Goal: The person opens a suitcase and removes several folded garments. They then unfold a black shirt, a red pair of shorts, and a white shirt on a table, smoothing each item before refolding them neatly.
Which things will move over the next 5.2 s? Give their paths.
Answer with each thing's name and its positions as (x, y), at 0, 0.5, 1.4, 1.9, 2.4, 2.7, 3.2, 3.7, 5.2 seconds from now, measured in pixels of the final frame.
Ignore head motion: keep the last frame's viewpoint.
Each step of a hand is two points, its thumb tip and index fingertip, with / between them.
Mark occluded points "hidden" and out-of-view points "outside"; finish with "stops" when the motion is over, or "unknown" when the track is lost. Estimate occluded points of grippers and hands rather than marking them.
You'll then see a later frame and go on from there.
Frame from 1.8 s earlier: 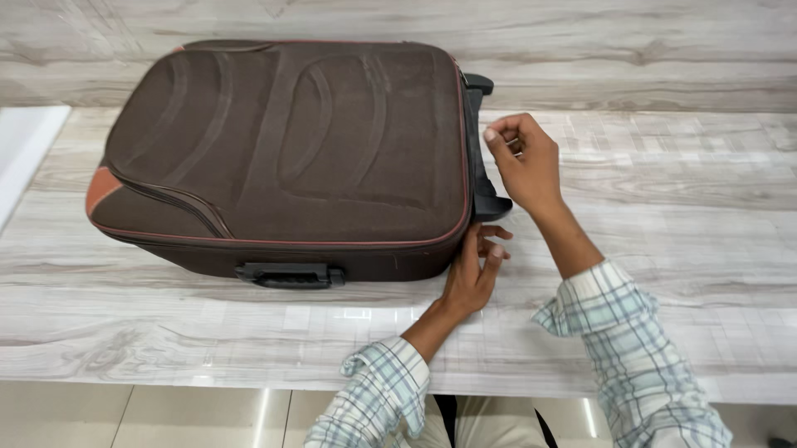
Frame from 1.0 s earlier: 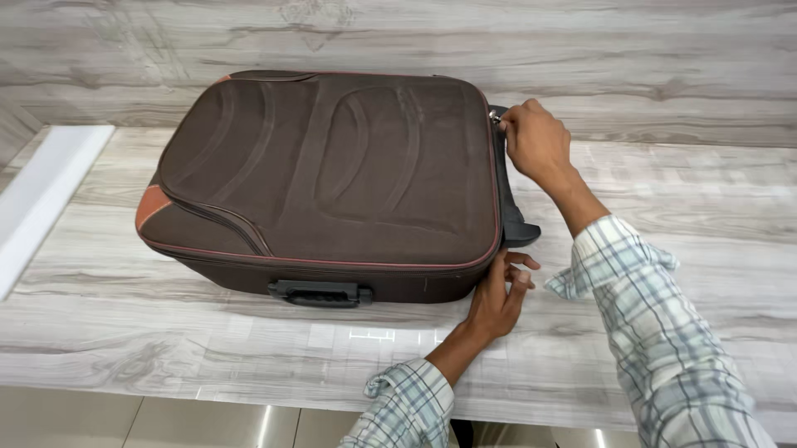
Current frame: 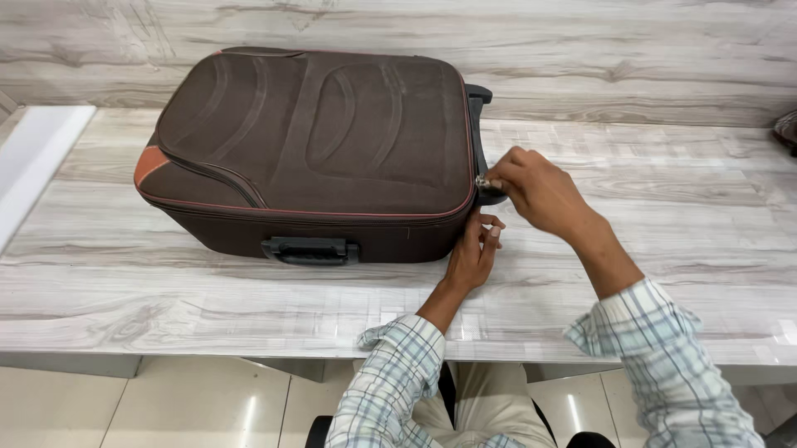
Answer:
brown suitcase: (314, 154) (319, 158) (299, 163) (299, 163) (303, 152) (296, 151) (305, 147) (307, 146) (311, 167)
left hand: (498, 228)/(485, 199) (499, 251)/(488, 236) (312, 236)/(309, 224) (185, 232)/(185, 231) (92, 186)/(93, 189) (108, 146)/(106, 145) (155, 86)/(147, 79) (192, 48)/(180, 25) (194, 153)/(156, 121)
right hand: (496, 181)/(491, 180) (463, 245)/(461, 233) (306, 231)/(326, 234) (315, 215)/(338, 222) (311, 212)/(335, 219) (304, 212)/(326, 218) (307, 204)/(330, 215) (307, 205)/(330, 215) (440, 209)/(467, 179)

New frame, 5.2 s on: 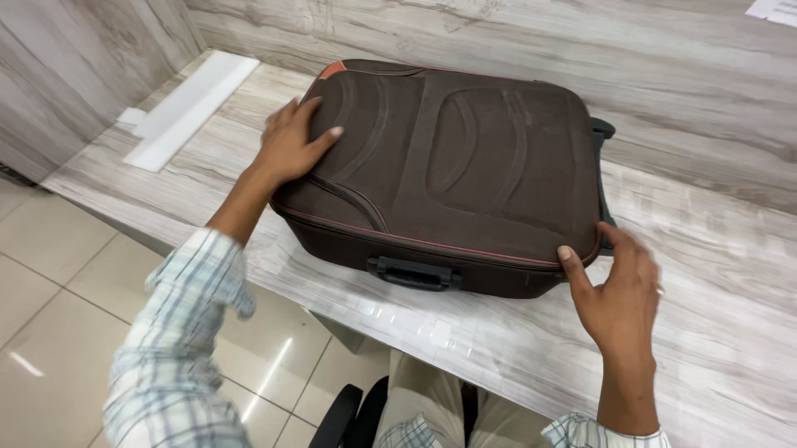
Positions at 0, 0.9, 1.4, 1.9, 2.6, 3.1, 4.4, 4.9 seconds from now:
brown suitcase: (438, 174) (381, 140) (405, 173) (410, 183) (350, 180) (341, 173) (317, 159) (310, 156)
black polo shirt: hidden (300, 120) (300, 120) (300, 120) (300, 120) (300, 120) (300, 120) (346, 99)
left hand: (338, 135)/(315, 100) outside (283, 101)/(274, 79) (235, 138)/(239, 113) (188, 227)/(137, 201) (393, 274)/(371, 227) (368, 216)/(368, 183) (372, 211)/(358, 175)
right hand: (561, 254)/(603, 231) (535, 98)/(621, 33) (504, 115)/(535, 63) (511, 110)/(526, 92) (370, 166)/(388, 117) (363, 164)/(384, 114) (339, 138)/(342, 94) (386, 102)/(402, 78)

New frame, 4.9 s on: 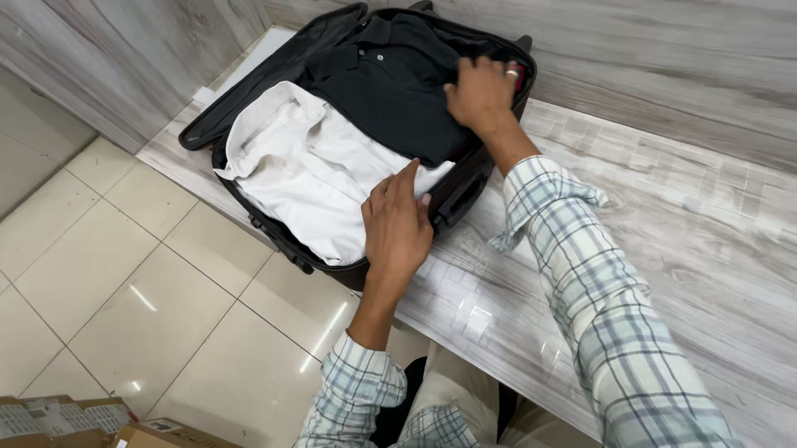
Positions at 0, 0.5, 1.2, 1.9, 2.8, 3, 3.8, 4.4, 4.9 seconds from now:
black polo shirt: (401, 90) (390, 85) (464, 115) (603, 205) (700, 258) (698, 250) (680, 248) (683, 243) (670, 246)
left hand: (421, 200)/(411, 163) (449, 125)/(391, 133) (471, 138)/(432, 112) (611, 258)/(570, 225) (621, 233)/(619, 221) (626, 232)/(628, 229) (623, 228)/(612, 206) (610, 215)/(612, 215) (580, 213)/(606, 211)
right hand: (447, 88)/(466, 63) (484, 66)/(498, 48) (510, 118)/(529, 103) (647, 272)/(658, 267) (651, 262)/(668, 262) (669, 263)/(682, 266) (673, 266)/(710, 255) (682, 250)/(697, 239) (657, 268)/(663, 250)

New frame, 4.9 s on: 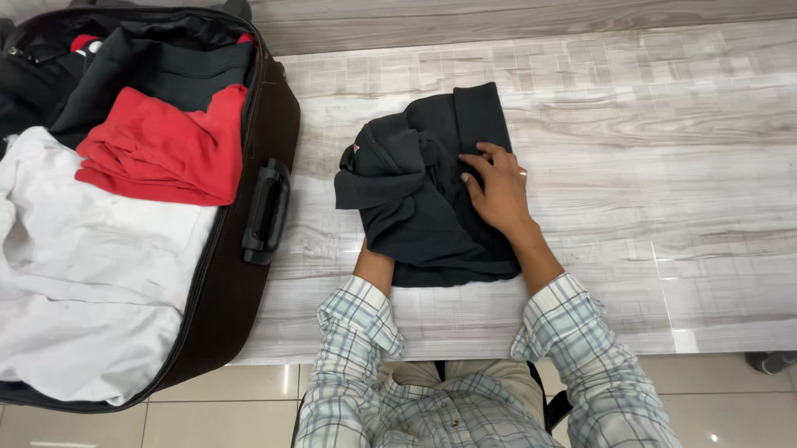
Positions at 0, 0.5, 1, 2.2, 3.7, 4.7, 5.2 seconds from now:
black polo shirt: (438, 193) (469, 181) (473, 184) (481, 177) (480, 181) (472, 176) (470, 178)
left hand: (381, 156)/(404, 140) (398, 157)/(403, 143) (333, 164)/(315, 149) (396, 144)/(399, 142) (378, 145)/(375, 141) (403, 214)/(395, 167) (378, 163)/(368, 148)
right hand: (465, 179)/(463, 158) (467, 185)/(465, 154) (490, 163)/(489, 144) (443, 202)/(441, 176) (449, 208)/(449, 147) (461, 159)/(457, 152) (449, 191)/(451, 178)

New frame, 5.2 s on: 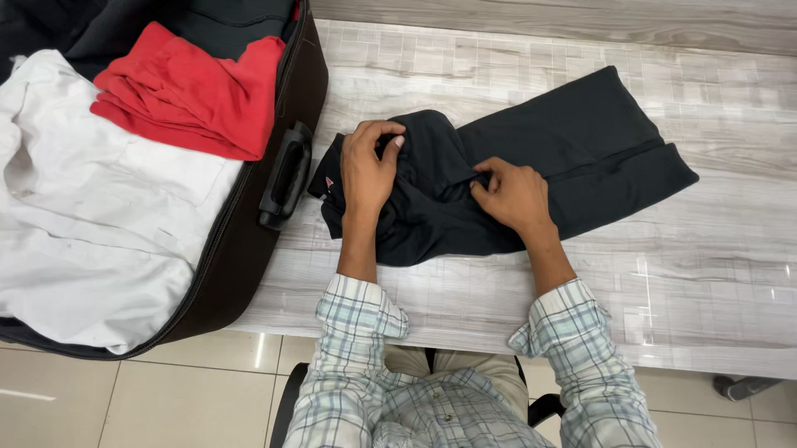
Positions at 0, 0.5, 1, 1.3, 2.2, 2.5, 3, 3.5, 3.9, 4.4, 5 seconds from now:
black polo shirt: (498, 174) (499, 174) (502, 172) (506, 176) (507, 180) (505, 179) (512, 178) (516, 181) (505, 186) (496, 191) (495, 183)
left hand: (408, 145)/(400, 128) (429, 209)/(408, 161) (398, 129)/(392, 147) (426, 212)/(441, 221) (425, 213)/(425, 179) (418, 161)/(415, 155) (414, 159)/(374, 105) (363, 155)/(356, 107) (464, 215)/(492, 176) (493, 239)/(514, 219) (467, 166)/(437, 125)
right hand: (473, 184)/(477, 172) (503, 147)/(505, 153) (508, 159)/(508, 171) (508, 149)/(505, 158) (507, 151)/(508, 144) (518, 151)/(522, 146) (499, 175)/(513, 131) (532, 186)/(543, 162) (547, 159)/(556, 155) (565, 140)/(571, 131) (558, 161)/(575, 129)

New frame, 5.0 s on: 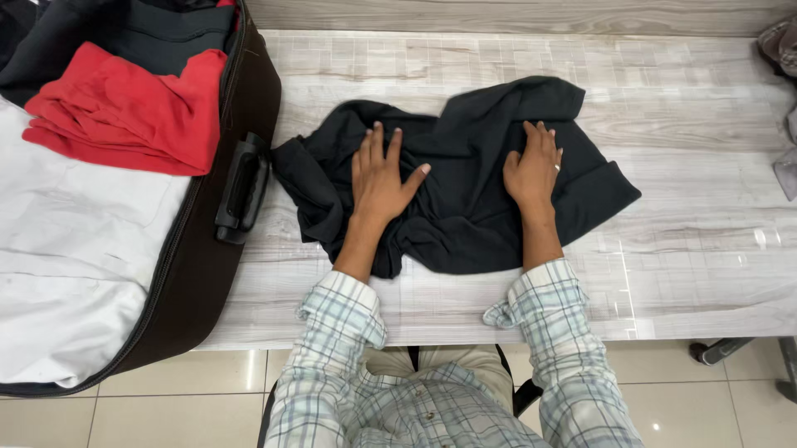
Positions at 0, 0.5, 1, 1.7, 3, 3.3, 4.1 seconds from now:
black polo shirt: (458, 180) (464, 180) (463, 175) (447, 158) (447, 186) stops
left hand: (428, 166)/(396, 129) (422, 173)/(400, 139) (414, 168)/(393, 135) (412, 162)/(408, 147) (409, 185)/(380, 142) (408, 222)/(382, 129) (381, 161)/(342, 109)
right hand: (517, 154)/(529, 122) (523, 186)/(534, 175) (574, 193)/(580, 163) (629, 169)/(628, 142) (432, 197)/(442, 159) (456, 199)/(474, 145) (458, 210)/(469, 157)

